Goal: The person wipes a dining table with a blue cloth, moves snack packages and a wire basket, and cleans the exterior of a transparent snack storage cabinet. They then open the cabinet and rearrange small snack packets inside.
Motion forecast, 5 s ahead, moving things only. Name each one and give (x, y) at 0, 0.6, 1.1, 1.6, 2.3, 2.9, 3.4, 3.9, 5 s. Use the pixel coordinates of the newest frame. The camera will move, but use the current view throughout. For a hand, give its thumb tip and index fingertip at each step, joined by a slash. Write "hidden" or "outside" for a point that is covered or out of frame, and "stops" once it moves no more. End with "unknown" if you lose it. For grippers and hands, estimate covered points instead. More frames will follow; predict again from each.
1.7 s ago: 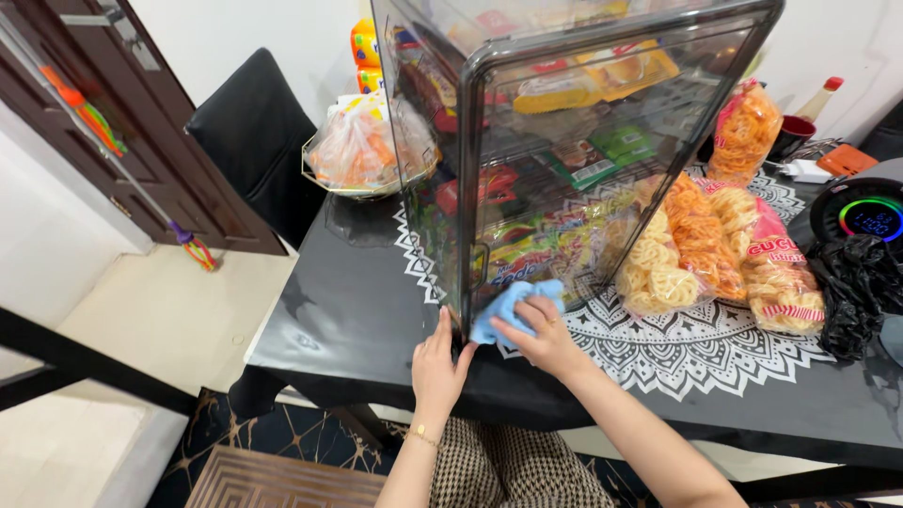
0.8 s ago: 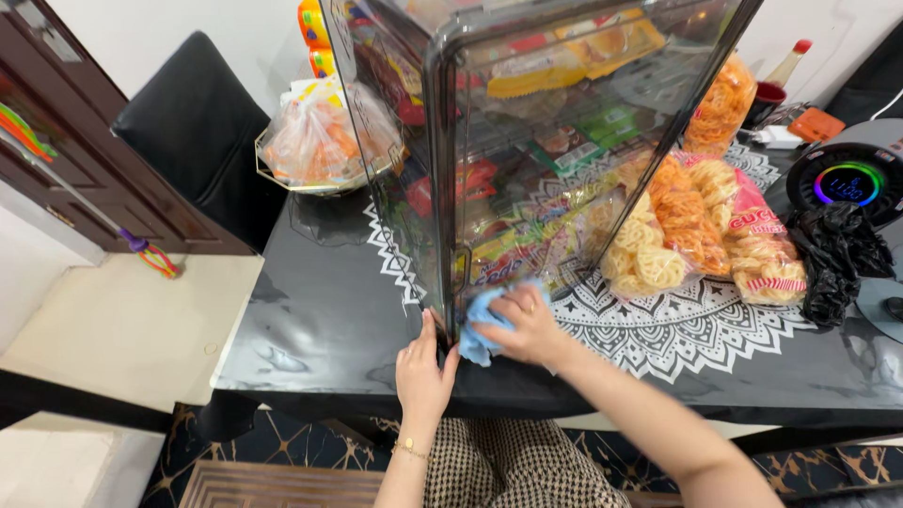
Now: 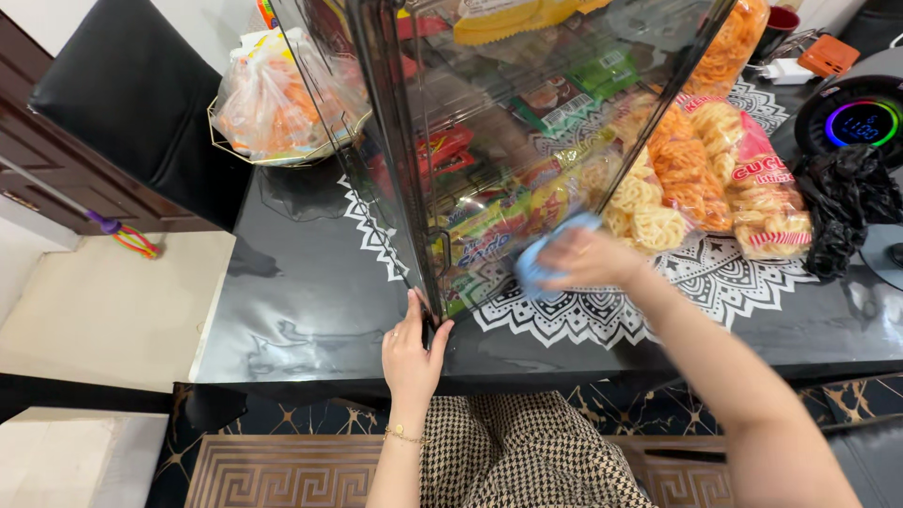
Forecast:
blue cloth: (553, 255) (642, 111) (664, 139) (659, 144) (654, 143) (646, 143) (534, 264) outside (371, 160)
transparent snack storage cabinet: (487, 113) (493, 116) (497, 93) (521, 66) (512, 90) (507, 104) (524, 99) (510, 104) (478, 164)
left hand: (449, 325)/(410, 292) (453, 327)/(414, 293) (456, 329)/(409, 296) (337, 141)/(345, 134) (398, 281)/(372, 275) (388, 307)/(383, 254) (388, 305)/(378, 252) (380, 303)/(366, 249) (378, 303)/(376, 247)
right hand: (560, 273)/(536, 280) (630, 139)/(657, 104) (659, 154)/(686, 119) (642, 148)/(695, 127) (593, 201)/(598, 179) (567, 161)/(602, 137) (507, 281)/(476, 281) (408, 54)/outside (413, 195)/(417, 141)

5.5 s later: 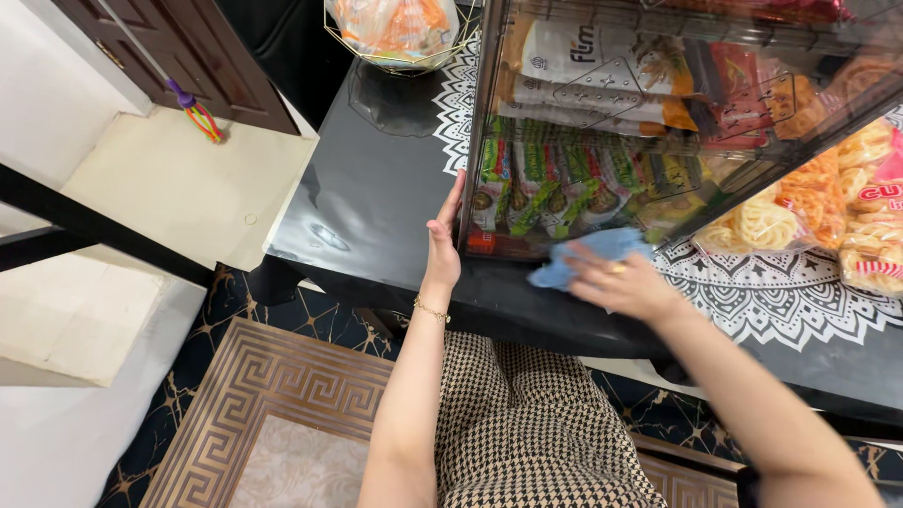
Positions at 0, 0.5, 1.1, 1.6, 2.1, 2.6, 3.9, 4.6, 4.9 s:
blue cloth: (593, 257) outside (669, 234) outside outside outside (766, 146) (754, 195) (739, 208)
transparent snack storage cabinet: (635, 92) (651, 60) (680, 50) (678, 45) (583, 27) (674, 63) (653, 34) (594, 46) (593, 26)
left hand: (430, 225)/(461, 174) (443, 226)/(457, 178) (478, 231)/(458, 178) (492, 235)/(472, 192) (410, 153)/(398, 142) (501, 279)/(445, 213) (472, 174)/(464, 145) (458, 210)/(427, 193) (452, 194)/(418, 180)
right hand: (596, 284)/(586, 285) (674, 29)/outside (647, 238)/(620, 239) outside outside (671, 11)/outside (745, 174)/(819, 151) (738, 189)/(806, 149) (719, 198)/(782, 161)

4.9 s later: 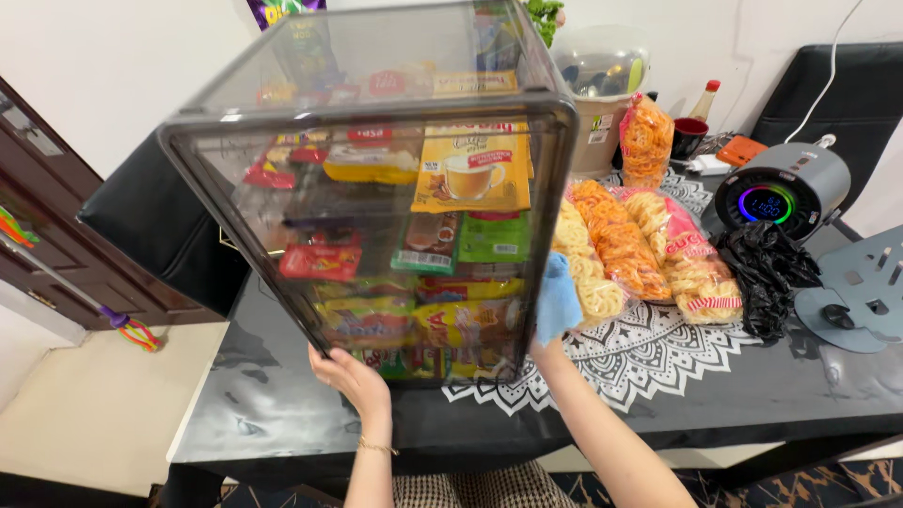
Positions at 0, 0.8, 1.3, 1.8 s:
blue cloth: (557, 298) (468, 137) (505, 71) (524, 351)
transparent snack storage cabinet: (402, 205) (345, 215) (366, 217) (418, 204)
left hand: (336, 350)/(309, 344) (415, 394)/(326, 367) (387, 398)/(314, 351) (360, 368)/(342, 331)
right hand: (541, 294)/(568, 257) (462, 136)/(497, 82) (508, 30)/(500, 13) (483, 346)/(491, 315)

